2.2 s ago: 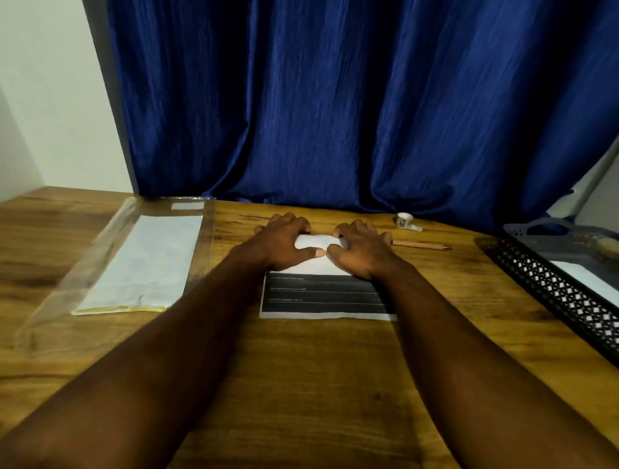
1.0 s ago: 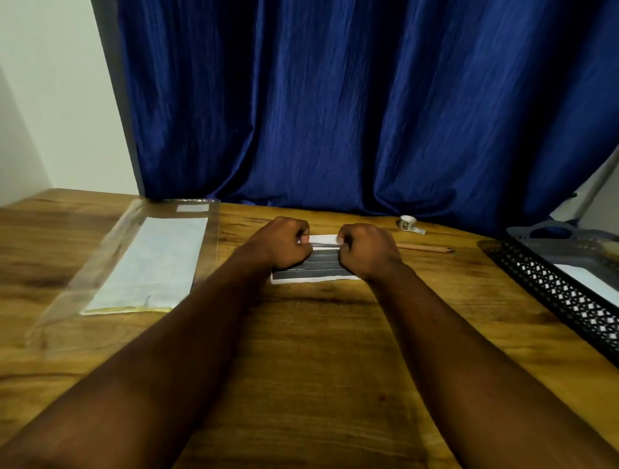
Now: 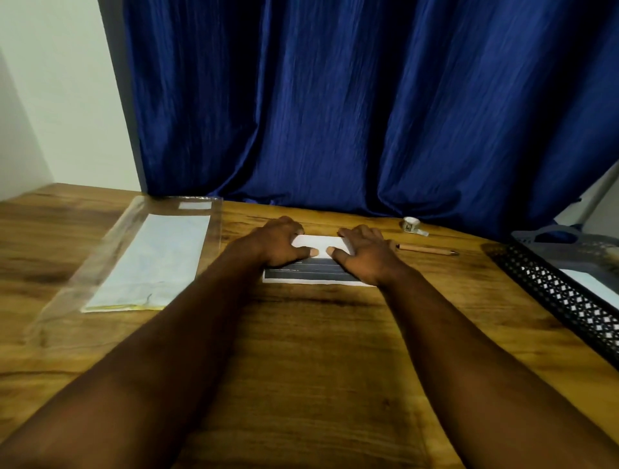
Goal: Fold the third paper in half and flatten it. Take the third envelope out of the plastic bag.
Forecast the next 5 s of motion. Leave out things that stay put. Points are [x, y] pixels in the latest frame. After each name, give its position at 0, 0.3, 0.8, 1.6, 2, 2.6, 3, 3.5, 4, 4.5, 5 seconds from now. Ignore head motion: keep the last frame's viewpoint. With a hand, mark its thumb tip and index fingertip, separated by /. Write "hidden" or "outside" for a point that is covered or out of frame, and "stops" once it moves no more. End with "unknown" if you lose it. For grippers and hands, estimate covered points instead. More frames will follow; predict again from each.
white paper with dark print: [321, 259] [320, 252] [326, 245] [320, 244] [322, 245] [304, 249] [320, 254] stops
white envelope: [158, 261] [158, 261] [158, 261] [158, 261] [158, 261] [158, 261] [158, 261] [158, 261] [160, 259] [137, 272] [79, 276]
clear plastic bag: [143, 267] [143, 267] [143, 267] [143, 267] [143, 267] [143, 267] [143, 267] [144, 273] [142, 269] [139, 270] [118, 288]
left hand: [317, 250]/[303, 230] [303, 240]/[306, 223] [304, 248]/[306, 245] [312, 241]/[299, 223] [306, 239]/[295, 233] [288, 250]/[276, 215] [205, 277]/[192, 273] [143, 305]/[170, 284] [140, 282]/[150, 278] [117, 290]/[137, 276] [117, 246]/[111, 242]
right hand: [329, 247]/[341, 231] [327, 240]/[344, 229] [354, 251]/[351, 246] [333, 243]/[341, 229] [341, 244]/[346, 242] [320, 267]/[310, 247] [255, 283]/[245, 269] [209, 294]/[200, 279] [149, 317]/[154, 285] [131, 315]/[120, 307] [134, 242]/[125, 252]

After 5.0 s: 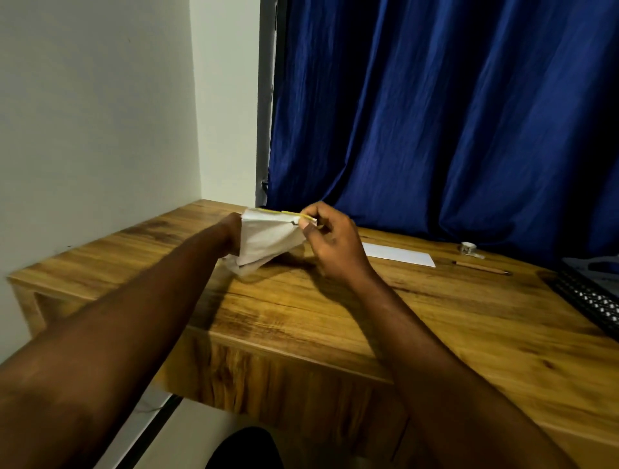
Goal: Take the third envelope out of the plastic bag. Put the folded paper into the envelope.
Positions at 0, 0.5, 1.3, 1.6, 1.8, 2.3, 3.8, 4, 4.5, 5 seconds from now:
white paper with dark print: [392, 253] [392, 253] [392, 253] [392, 253] hidden hidden hidden hidden hidden [410, 249]
white envelope: [269, 237] [325, 196] [387, 225] [374, 240] [365, 248] [344, 248] [337, 250] [339, 251] [340, 252] [335, 248]
clear plastic bag: [253, 263] [252, 255] [248, 238] stops
left hand: [263, 233]/[258, 232] [259, 249]/[258, 247] [387, 221]/[389, 238] [366, 216]/[369, 225] [361, 216]/[362, 226] [406, 269]/[396, 221] [393, 275]/[392, 226] [391, 274]/[390, 226] [386, 270]/[392, 225] [378, 269]/[385, 226]
right hand: [303, 220]/[299, 224] [401, 154]/[398, 154] [433, 196]/[429, 191] [447, 204]/[431, 209] [413, 223]/[404, 229] [401, 243]/[406, 233] [393, 252]/[392, 241] [394, 252]/[391, 241] [391, 264]/[388, 248] [399, 254]/[406, 234]

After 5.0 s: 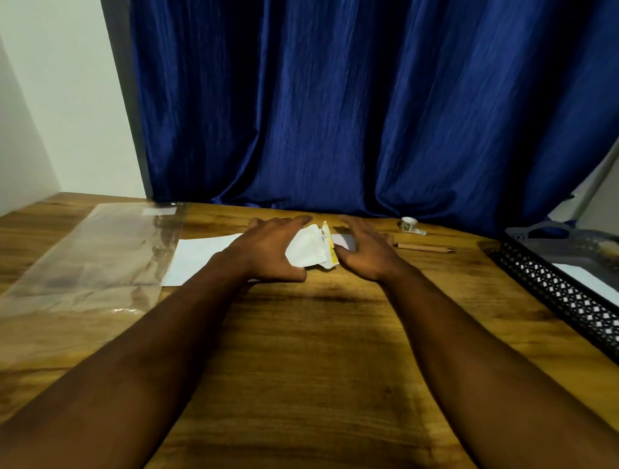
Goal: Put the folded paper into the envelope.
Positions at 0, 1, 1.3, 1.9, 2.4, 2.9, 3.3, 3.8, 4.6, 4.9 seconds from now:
white paper with dark print: [343, 242] [355, 243] [359, 214] [355, 255] [359, 266] [361, 263] [356, 259] [353, 262] hidden hidden
white envelope: [247, 253] [242, 252] [237, 252] [236, 258] [241, 254] [246, 252] [248, 253] [250, 253] [253, 257] [257, 262]
left hand: [306, 274]/[311, 214] [302, 270]/[305, 209] [300, 268]/[297, 207] [306, 268]/[307, 213] [312, 274]/[316, 213] [317, 276]/[323, 212] [319, 275]/[324, 213] [324, 276]/[326, 216] [326, 275]/[326, 215] [338, 278]/[326, 222]
right hand: [332, 247]/[339, 219] [339, 236]/[362, 219] [364, 215]/[363, 209] [348, 246]/[346, 234] [347, 254]/[345, 248] [354, 248]/[351, 249] [349, 225]/[352, 238] [338, 244]/[337, 234] [336, 246]/[335, 223] [337, 247]/[348, 233]

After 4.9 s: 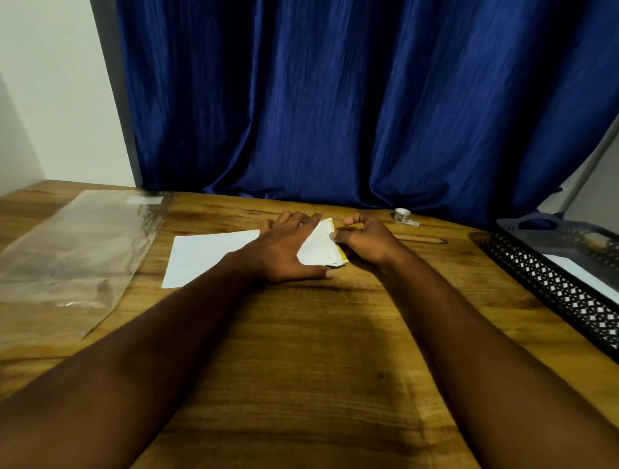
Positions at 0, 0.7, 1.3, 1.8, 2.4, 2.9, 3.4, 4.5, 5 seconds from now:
white envelope: [251, 251] [250, 260] [248, 261] [250, 262] [249, 261] [248, 260] [248, 258] [249, 260] [273, 220]
left hand: [333, 267]/[321, 212] [322, 252]/[327, 230] [320, 250]/[318, 244] [328, 249]/[320, 245] [321, 240]/[322, 241] [322, 243]/[317, 225] [319, 243]/[313, 220] [313, 237]/[306, 219] [294, 201]/[300, 198]
right hand: [332, 237]/[343, 222] [328, 247]/[331, 223] [325, 244]/[324, 236] [334, 250]/[330, 238] [327, 257]/[326, 242] [329, 275]/[324, 241] [316, 247]/[319, 244] [326, 251]/[326, 252] [348, 230]/[351, 213]

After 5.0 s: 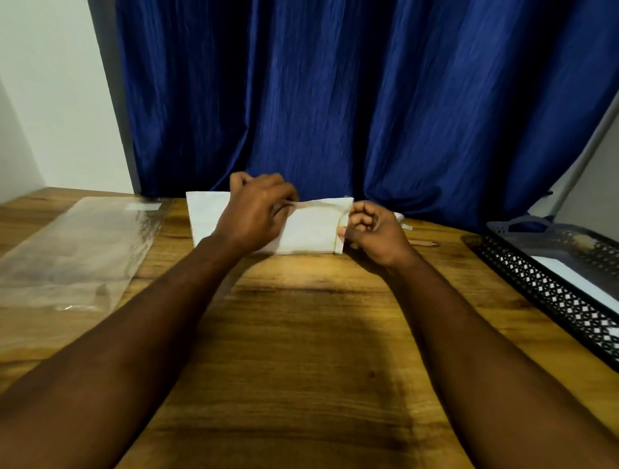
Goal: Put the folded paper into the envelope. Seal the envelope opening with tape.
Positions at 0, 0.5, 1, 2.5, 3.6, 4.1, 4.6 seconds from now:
white envelope: [269, 224] [292, 254] [289, 257] [282, 258] stops
small roll of printed tape: [399, 218] [399, 218] [399, 218] [384, 219] [382, 221] [388, 219] [388, 220]
stamp-like piece of tape: hidden hidden hidden [395, 229] hidden [387, 215] [347, 234]
left hand: [289, 205]/[294, 203] [312, 269]/[309, 265] [331, 270]/[325, 256] [345, 241]/[320, 248] [342, 246]/[322, 247] [339, 248]/[322, 247] [340, 252]/[330, 231]
right hand: [342, 234]/[345, 217] [368, 254]/[354, 255] [353, 255]/[354, 250] [388, 229]/[403, 226] [384, 217]/[395, 210] [391, 217]/[389, 220] [348, 239]/[345, 234]

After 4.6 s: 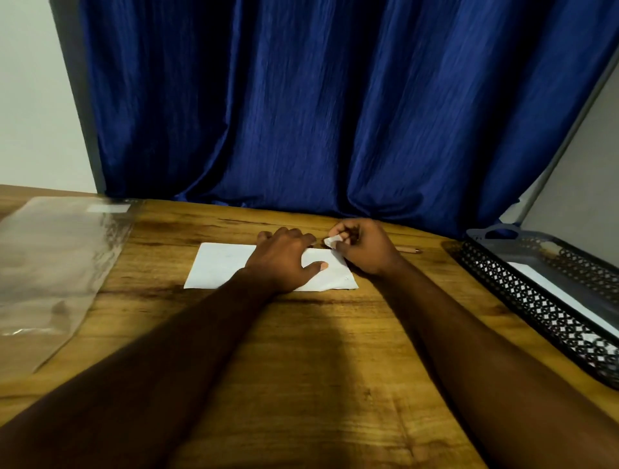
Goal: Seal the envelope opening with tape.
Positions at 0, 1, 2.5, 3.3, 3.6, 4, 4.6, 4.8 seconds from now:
white envelope: [269, 267] [269, 267] [269, 267] [264, 269] [262, 265] [255, 268] [251, 271] [249, 270]
stamp-like piece of tape: [333, 241] [326, 255] [325, 256] [329, 253] [331, 244] [326, 245] stops
left hand: [327, 260]/[316, 238] [321, 262]/[313, 243] [320, 261]/[313, 244] [313, 254]/[313, 237] [306, 236]/[311, 236] [325, 236]/[321, 241] stops
right hand: [334, 246]/[330, 240] [333, 253]/[324, 250] [328, 254]/[321, 254] [346, 242]/[342, 238] [328, 249]/[326, 244] [322, 256]/[323, 241] [319, 260]/[325, 231] [318, 255]/[318, 242]

